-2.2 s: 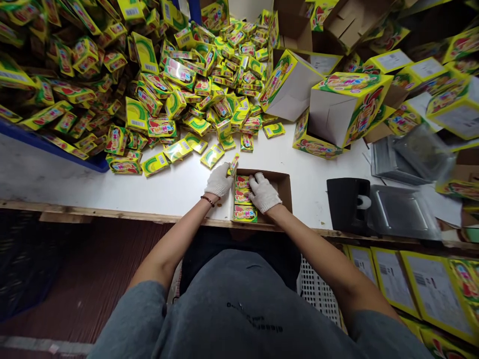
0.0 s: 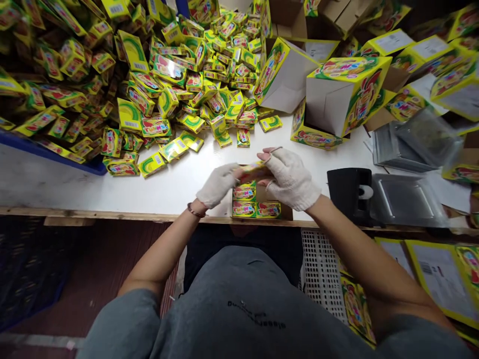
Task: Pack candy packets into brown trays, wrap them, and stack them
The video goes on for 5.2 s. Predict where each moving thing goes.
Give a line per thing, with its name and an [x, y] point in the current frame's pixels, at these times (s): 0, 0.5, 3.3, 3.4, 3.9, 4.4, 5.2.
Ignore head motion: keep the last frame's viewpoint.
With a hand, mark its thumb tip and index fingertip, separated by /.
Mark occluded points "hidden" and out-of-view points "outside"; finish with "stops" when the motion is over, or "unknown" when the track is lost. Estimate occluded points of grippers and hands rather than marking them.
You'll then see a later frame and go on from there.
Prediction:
yellow-green candy packet: [253, 168] [269, 192] [264, 197] [264, 197] [264, 197] hidden hidden
yellow-green candy packet: [173, 149] hidden [263, 183] [263, 183] [263, 183] hidden hidden
yellow-green candy packet: [152, 165] [152, 165] [152, 165] [152, 165] [182, 188] [201, 191] [243, 198]
yellow-green candy packet: hidden hidden [230, 119] [234, 114] [235, 158] [247, 188] hidden
right hand: [262, 179]/[255, 167] [269, 196]/[263, 191] [236, 105]/[233, 103] [234, 97]/[231, 101] [237, 146]/[233, 145] [265, 191]/[255, 188] [254, 196]/[249, 185]

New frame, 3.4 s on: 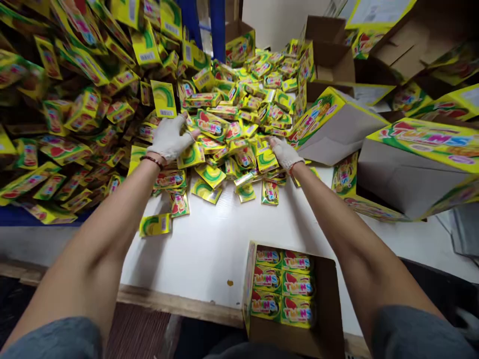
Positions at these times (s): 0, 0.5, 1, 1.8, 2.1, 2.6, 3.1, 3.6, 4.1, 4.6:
yellow-green candy packet: [155, 225] [192, 261] [216, 281] [285, 336] [286, 347] [274, 320] stops
yellow-green candy packet: [266, 160] [262, 219] [281, 283] hidden hidden [269, 280] stops
yellow-green candy packet: hidden hidden [207, 306] [207, 306] [207, 306] [207, 273] [266, 310] [305, 322] [273, 262] [271, 260]
yellow-green candy packet: hidden hidden [229, 307] [229, 307] [229, 307] [229, 307] [229, 307] [229, 307] [226, 254] [211, 271]
left hand: [203, 137]/[192, 125] [232, 247]/[231, 226] unknown
right hand: [268, 144]/[263, 144] [269, 209]/[262, 202] [311, 301]/[296, 291] [299, 324]/[290, 295] [305, 335]/[290, 322] [281, 290]/[272, 278] [283, 293]/[274, 283] [304, 307]/[294, 281] [279, 266]/[279, 253] [282, 269]/[272, 253]

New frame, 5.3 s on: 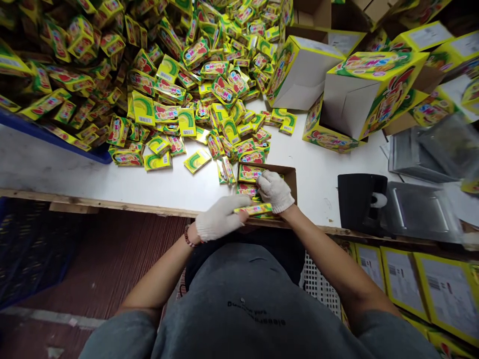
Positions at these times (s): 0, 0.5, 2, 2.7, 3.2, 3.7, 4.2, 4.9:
yellow-green candy packet: [253, 209] [260, 201] [268, 208] [270, 209] [270, 210] [270, 210] hidden hidden
yellow-green candy packet: [222, 172] [222, 172] [224, 170] [273, 175] [269, 189] [268, 193] hidden hidden
yellow-green candy packet: [229, 171] [229, 171] [229, 171] [229, 171] [226, 166] [223, 171] [266, 167] [266, 179]
left hand: [252, 214]/[252, 214] [254, 205]/[256, 206] [223, 171]/[222, 170] [271, 175]/[268, 163] [230, 174]/[222, 165] [225, 184]/[212, 153] [269, 168]/[253, 161] [240, 183]/[242, 164]
right hand: [259, 184]/[257, 184] [262, 185]/[255, 172] [270, 215]/[266, 207] [263, 190]/[259, 170] [275, 203]/[267, 185] [262, 185]/[257, 175] [267, 178]/[267, 156] [273, 189]/[270, 178]

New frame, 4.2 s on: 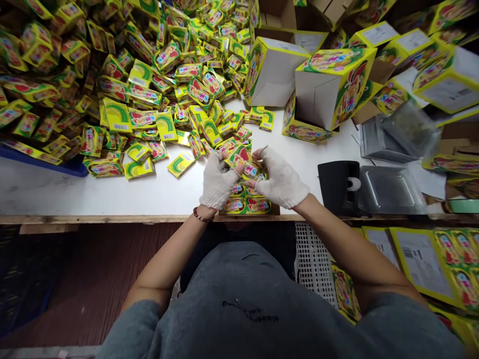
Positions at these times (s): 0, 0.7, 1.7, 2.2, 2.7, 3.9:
yellow-green candy packet: [245, 165] [250, 177] [252, 176] [255, 175] [255, 175] hidden
yellow-green candy packet: hidden [225, 147] [228, 145] [233, 139] [231, 206] [232, 207]
left hand: [248, 165]/[233, 160] [225, 184]/[225, 164] [231, 156]/[236, 154] [233, 141]/[229, 134] [213, 154]/[203, 152] [196, 172]/[184, 160]
right hand: [248, 175]/[247, 154] [258, 186]/[254, 175] [257, 181]/[251, 179] [252, 169]/[249, 154] [236, 205]/[233, 201] unknown

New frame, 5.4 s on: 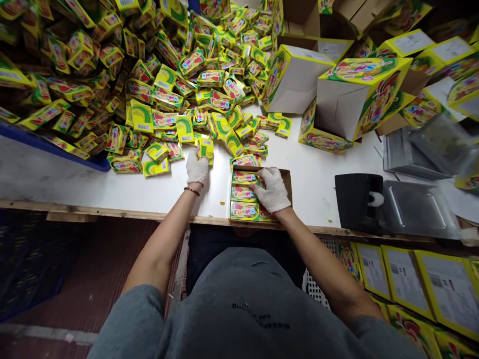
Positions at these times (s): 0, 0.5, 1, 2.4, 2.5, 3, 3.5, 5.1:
yellow-green candy packet: [205, 150] [212, 162] [225, 164] [261, 208] [262, 209] [270, 214] [270, 214] hidden
yellow-green candy packet: [156, 152] [156, 152] [156, 152] [155, 151] [155, 150] [239, 187] hidden hidden
yellow-green candy packet: [156, 167] [156, 167] [156, 167] [156, 167] [156, 167] [156, 167] [156, 167] [246, 176]
left hand: [209, 157]/[205, 152] [213, 170]/[208, 162] [225, 168]/[222, 164] [171, 159]/[163, 157] [170, 159]/[162, 159] [231, 181]/[230, 183] [213, 182]/[211, 169] unknown
right hand: [252, 183]/[254, 176] [253, 185]/[251, 186] [253, 190]/[245, 191] [253, 213]/[251, 209] [252, 211]/[251, 207] [247, 181]/[247, 173] unknown

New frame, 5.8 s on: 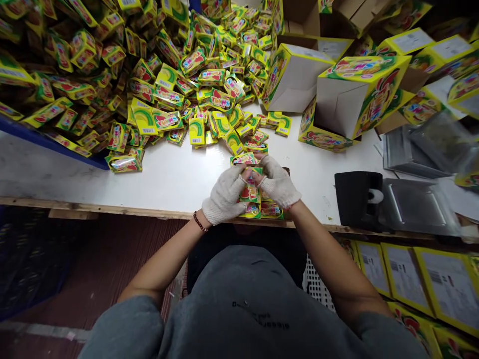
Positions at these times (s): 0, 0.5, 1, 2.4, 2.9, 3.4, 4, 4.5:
yellow-green candy packet: [253, 179] [256, 205] [260, 199] hidden hidden hidden hidden hidden
yellow-green candy packet: [197, 132] [197, 132] [211, 142] [245, 208] [245, 208] [245, 208] hidden hidden
yellow-green candy packet: hidden hidden [198, 140] [241, 180] [250, 172] [247, 173] stops
yellow-green candy packet: hidden hidden hidden hidden [256, 147] [256, 147] [256, 148] [282, 195]
left hand: [246, 199]/[251, 169] [203, 155]/[191, 143] [222, 157]/[221, 155] [235, 172]/[235, 170] [244, 173]/[247, 171] [235, 181]/[231, 166] [263, 203]/[263, 184] [261, 197]/[262, 181]
right hand: [252, 172]/[249, 164] [259, 201]/[267, 194] [247, 192]/[253, 178] unknown

